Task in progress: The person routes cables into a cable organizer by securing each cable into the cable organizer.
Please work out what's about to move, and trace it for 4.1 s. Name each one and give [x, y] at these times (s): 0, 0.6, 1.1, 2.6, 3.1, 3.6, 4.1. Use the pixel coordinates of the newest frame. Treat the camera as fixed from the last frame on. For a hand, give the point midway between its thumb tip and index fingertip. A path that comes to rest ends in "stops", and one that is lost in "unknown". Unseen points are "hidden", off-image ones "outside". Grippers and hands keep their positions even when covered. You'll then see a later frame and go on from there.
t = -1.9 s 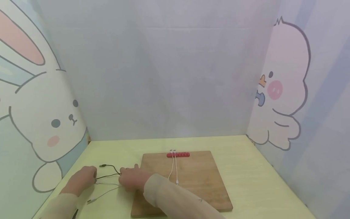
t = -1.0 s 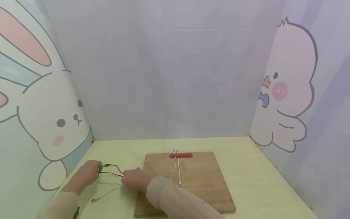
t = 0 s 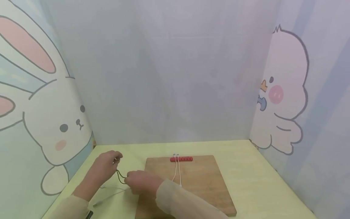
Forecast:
black cable: [119, 179] [135, 167] [153, 164] [183, 165] [184, 166] stops
left hand: [117, 161] [135, 156] [154, 154] [184, 153] stops
right hand: [132, 190] [140, 188] [156, 186] [187, 185] [182, 190] stops

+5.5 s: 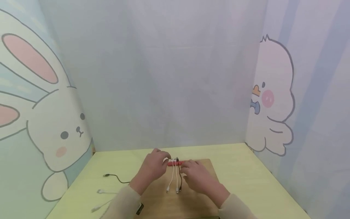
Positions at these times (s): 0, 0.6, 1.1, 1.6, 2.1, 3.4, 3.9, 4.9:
white cable: [113, 193] [113, 193] [113, 193] [113, 193] [113, 193] [114, 200] [113, 205] [112, 205]
left hand: [169, 162] [164, 180] [152, 188] [110, 198] [99, 195] [104, 194] [100, 198] [98, 200]
right hand: [183, 178] [189, 182] [180, 188] [155, 196] [137, 202] [130, 218] outside outside

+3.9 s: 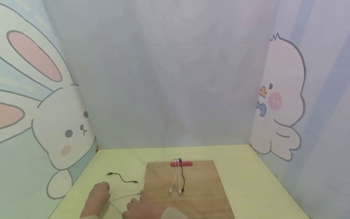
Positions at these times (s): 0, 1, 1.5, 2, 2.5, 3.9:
white cable: [116, 207] [115, 208] [114, 207] [114, 209] [113, 209] [136, 192]
left hand: [103, 197] [102, 199] [101, 199] [100, 201] [100, 201] [133, 172]

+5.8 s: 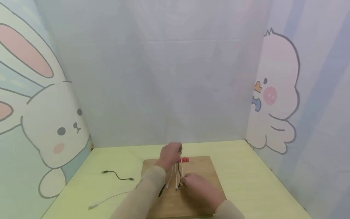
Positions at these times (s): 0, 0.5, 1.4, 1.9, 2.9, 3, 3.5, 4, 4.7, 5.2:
right hand: [183, 190] [182, 192] [182, 192] [182, 193] [186, 192] [187, 191] [191, 193] [193, 198] [169, 200] [144, 199]

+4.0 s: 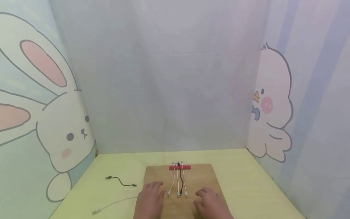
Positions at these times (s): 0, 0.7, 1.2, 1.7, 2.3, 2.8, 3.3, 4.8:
white cable: [116, 201] [116, 201] [116, 201] [118, 200] [118, 198] [117, 199] [117, 201] [122, 192]
left hand: [163, 193] [139, 199] [116, 206] outside outside outside outside [111, 194]
right hand: [195, 204] [172, 205] [148, 204] [134, 210] outside outside outside outside

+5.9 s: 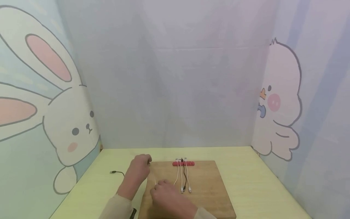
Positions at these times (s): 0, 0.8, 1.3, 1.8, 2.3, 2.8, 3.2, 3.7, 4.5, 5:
white cable: [154, 175] [183, 170] [189, 167] [190, 171] [191, 172] [192, 173] [192, 173] [192, 173] [192, 174] [191, 169]
left hand: [149, 165] [181, 157] [189, 155] [188, 159] [188, 160] [190, 161] [192, 161] [190, 160] [182, 160] [169, 167]
right hand: [156, 207] [182, 195] [191, 194] [193, 195] [194, 196] [195, 196] [195, 197] [194, 197] [195, 197] [193, 188]

